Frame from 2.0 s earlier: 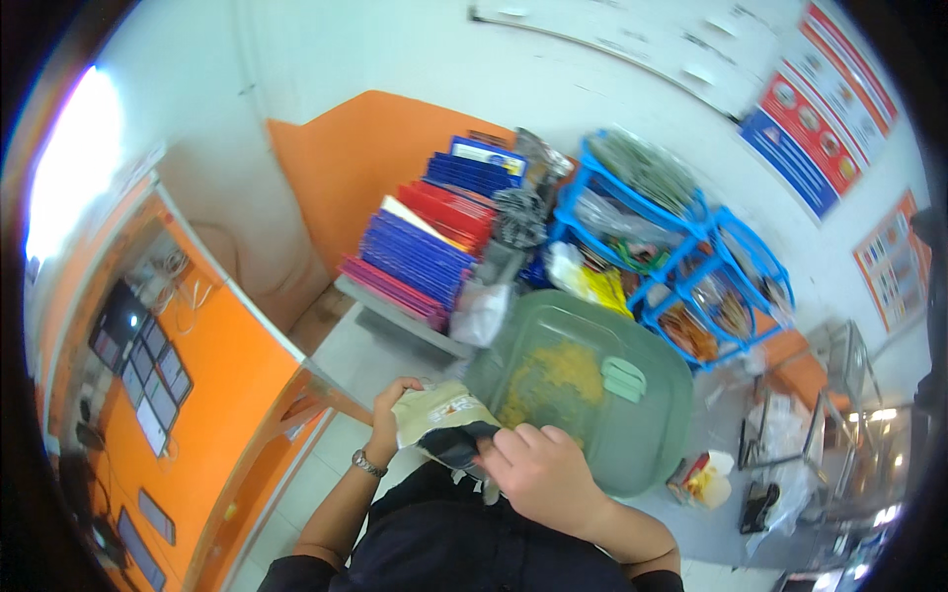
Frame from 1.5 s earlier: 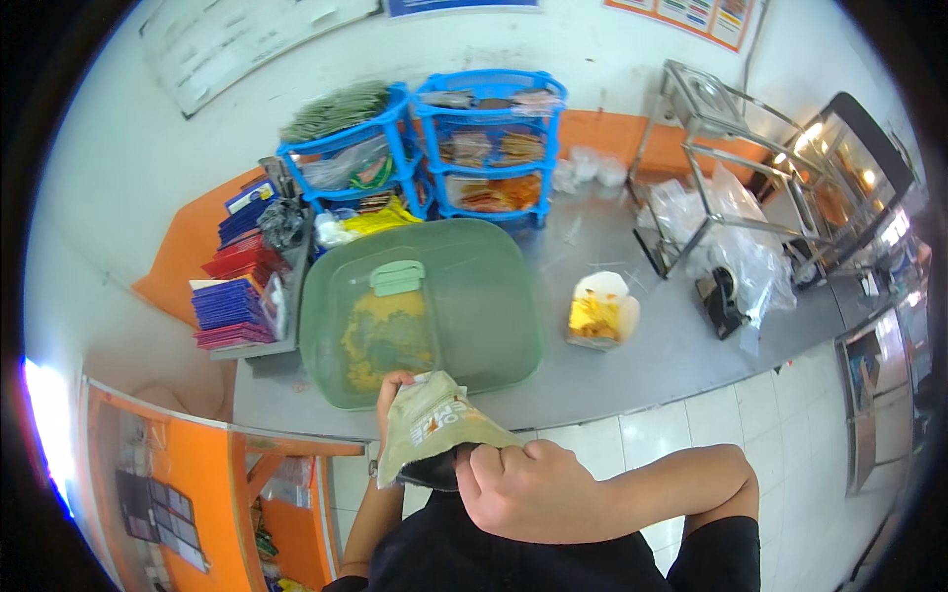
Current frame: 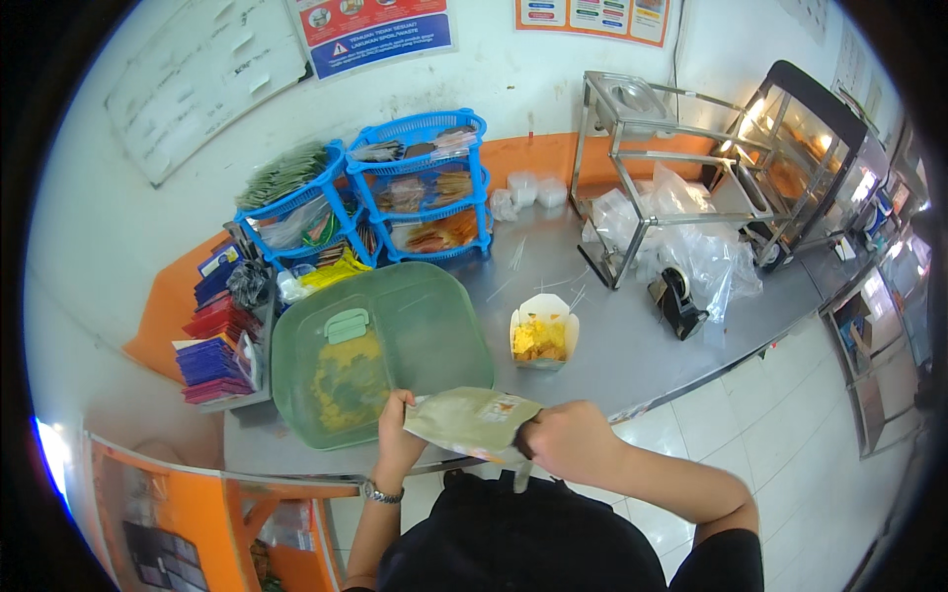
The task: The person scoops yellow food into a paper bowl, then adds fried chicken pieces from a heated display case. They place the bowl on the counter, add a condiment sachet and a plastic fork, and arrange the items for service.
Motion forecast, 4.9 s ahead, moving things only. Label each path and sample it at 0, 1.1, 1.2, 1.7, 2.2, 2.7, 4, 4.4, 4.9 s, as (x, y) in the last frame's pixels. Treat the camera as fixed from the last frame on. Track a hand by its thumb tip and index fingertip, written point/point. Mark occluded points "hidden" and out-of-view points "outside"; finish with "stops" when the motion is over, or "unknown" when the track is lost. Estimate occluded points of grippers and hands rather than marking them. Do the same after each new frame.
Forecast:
pale green food pouch: (471, 423) (512, 439) (499, 421) (453, 351) (410, 351) (413, 368) (472, 415) (487, 394) (434, 388)
black plastic spoon: hidden hidden hidden (554, 340) (570, 313) (554, 322) hidden (551, 372) (560, 332)
left hand: (436, 417)/(417, 404) (470, 455)/(449, 410) (459, 443)/(435, 399) (411, 386)/(385, 350) (378, 383)/(345, 368) (382, 399)/(352, 388) (429, 421)/(406, 393) (438, 405)/(416, 382) (394, 405)/(369, 386)
right hand: (535, 450)/(541, 444) (562, 440)/(550, 443) (565, 425)/(552, 430) (600, 337)/(589, 349) (616, 307)/(611, 317) (586, 330)/(583, 326) (540, 406)/(543, 399) (559, 372)/(549, 382) (618, 317)/(607, 322)

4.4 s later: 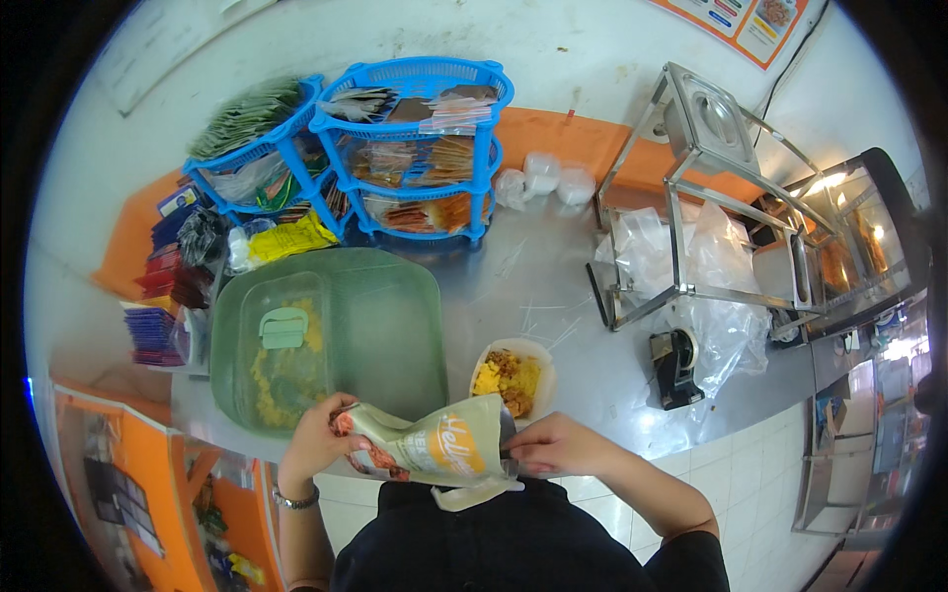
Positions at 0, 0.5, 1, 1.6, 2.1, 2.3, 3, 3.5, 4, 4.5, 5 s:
pale green food pouch: (430, 441) (374, 418) (362, 443) (403, 467) (360, 420) (275, 370) (192, 155) (195, 165) stops
black plastic spoon: (505, 450) (530, 404) (534, 363) (498, 444) hidden hidden hidden hidden hidden hidden hidden
clear green sauce sachet: hidden hidden hidden hidden hidden hidden hidden hidden (223, 125) (246, 406) (630, 474)
left hand: (372, 448)/(355, 406) (323, 440)/(304, 399) (314, 477)/(296, 439) (374, 479)/(340, 460) (352, 442)/(324, 420) (289, 425)/(277, 398) (220, 474)/(210, 463) (214, 441)/(211, 426) (202, 400)/(194, 378) (248, 393)/(240, 370) (362, 417)/(359, 397)
right hand: (514, 456)/(500, 459) (605, 408)/(589, 407) (574, 381)/(570, 373) (583, 427)/(566, 419) (383, 444)/(359, 375) (271, 348)/(270, 322) (200, 137)/(204, 132) (199, 157)/(206, 145) (229, 128)/(235, 123) (245, 386)/(252, 375) (581, 462)/(583, 461)

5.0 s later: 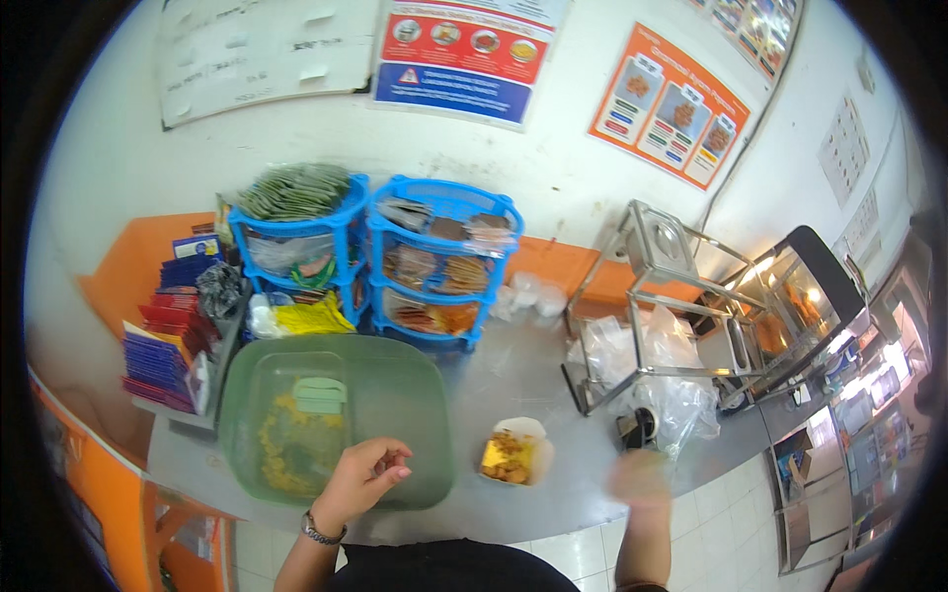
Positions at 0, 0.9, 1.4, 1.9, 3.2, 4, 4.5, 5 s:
clear green sauce sachet: (637, 477) (576, 475) (556, 475) (546, 469) (526, 475) (537, 453) (527, 443) (533, 453)
left hand: (408, 472)/(406, 455) (525, 448)/(546, 433) (555, 454)/(554, 435) (548, 460)/(542, 450) (544, 476)/(527, 473) (538, 451)/(535, 446) stops
right hand: (603, 473)/(601, 478) (580, 469)/(582, 467) (580, 436)/(571, 424) (560, 446)/(562, 442) (547, 460)/(545, 458) (557, 411)/(560, 427) (547, 405)/(547, 423) (535, 402)/(533, 413)

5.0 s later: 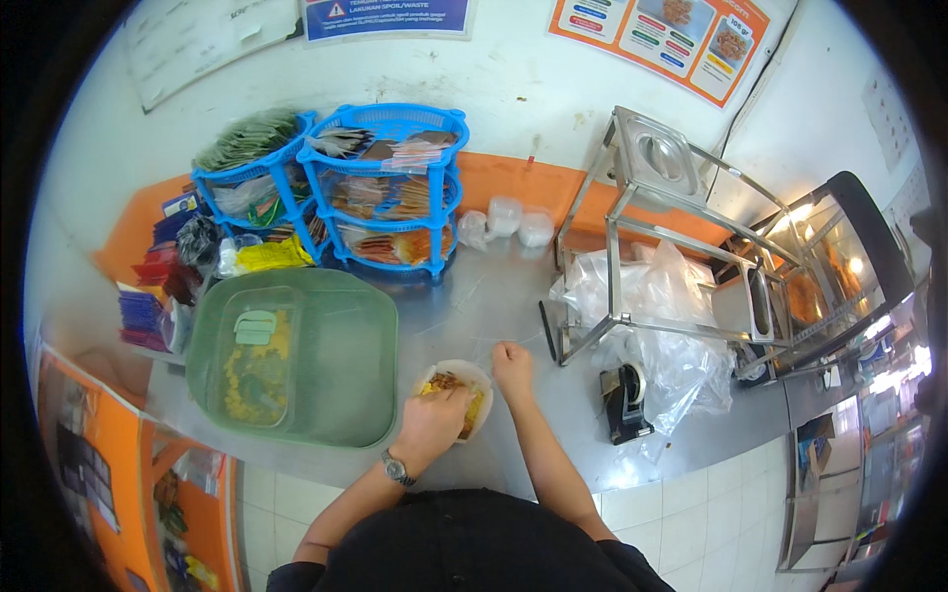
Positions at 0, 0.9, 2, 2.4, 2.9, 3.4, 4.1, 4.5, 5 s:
clear green sauce sachet: (466, 404) (465, 429) (468, 537) (368, 464) (461, 413) (464, 391) stops
left hand: (470, 396)/(461, 403) (452, 454)/(443, 450) (431, 539)/(405, 534) (361, 471)/(338, 470) (454, 396)/(448, 379) (454, 390)/(450, 388) (458, 394)/(454, 391) stops
right hand: (497, 344)/(497, 357) (474, 399)/(479, 428) (532, 519)/(557, 532) (647, 422)/(647, 445) (544, 432)/(549, 412) (488, 395)/(478, 383) (489, 387)/(484, 379) stops

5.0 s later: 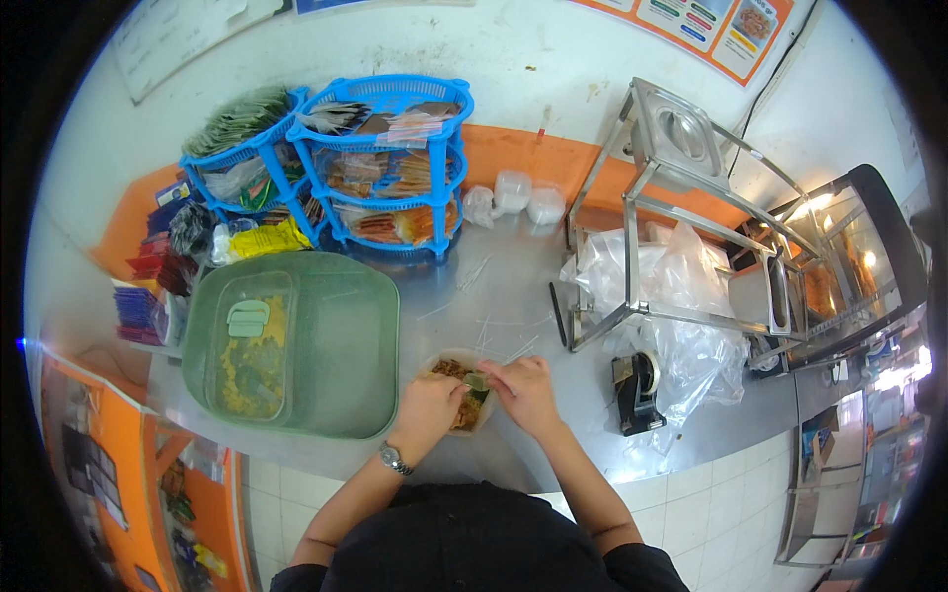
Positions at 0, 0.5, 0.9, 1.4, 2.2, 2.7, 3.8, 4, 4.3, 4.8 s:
clear green sauce sachet: (476, 380) (476, 380) (473, 376) (461, 376) (472, 379) (562, 406) (569, 418) stops
red and white condiment sachet: hidden hidden hidden hidden hidden hidden hidden (272, 231) (308, 281) (439, 427)
left hand: (464, 385)/(460, 382) (466, 387)/(461, 382) (460, 379)/(458, 375) (441, 381)/(440, 382) (467, 382)/(464, 375) (350, 291)/(348, 284) (296, 237)/(294, 233) (268, 237)/(265, 236) (293, 284)/(294, 287) (409, 414)/(411, 411)
right hand: (495, 379)/(487, 361) (495, 375)/(484, 357) (495, 374)/(488, 356) (494, 382)/(492, 376) (487, 383)/(488, 375) (575, 396)/(579, 384) (565, 419)/(571, 409) (542, 400)/(545, 386) (471, 372)/(466, 348) (467, 402)/(473, 400)

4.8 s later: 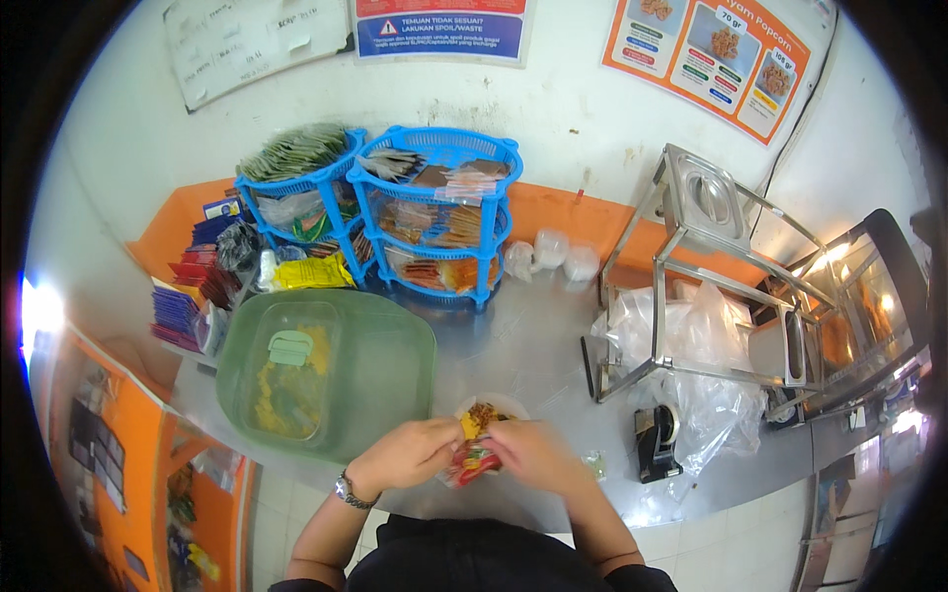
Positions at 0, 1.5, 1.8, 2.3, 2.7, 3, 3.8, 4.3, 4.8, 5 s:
red and white condiment sachet: (474, 462) (490, 478) (501, 472) (526, 464) (521, 473) (520, 483) (555, 459) (572, 452) (520, 455) (460, 431)
left hand: (448, 447)/(450, 445) (495, 461)/(495, 455) (495, 467)/(495, 463) (518, 449)/(526, 444) (523, 461)/(525, 458) (522, 480)/(516, 476) (547, 462)/(545, 459) (570, 455)/(560, 456) (510, 453)/(500, 451) (453, 424)/(442, 430)
right hand: (503, 441)/(508, 439) (511, 464)/(518, 461) (512, 466)/(523, 464) (537, 440)/(534, 456) (542, 460)/(544, 467) (533, 485)/(541, 483) (570, 451)/(564, 459) (594, 438)/(585, 449) (584, 471)/(586, 472) (585, 469)/(586, 466)

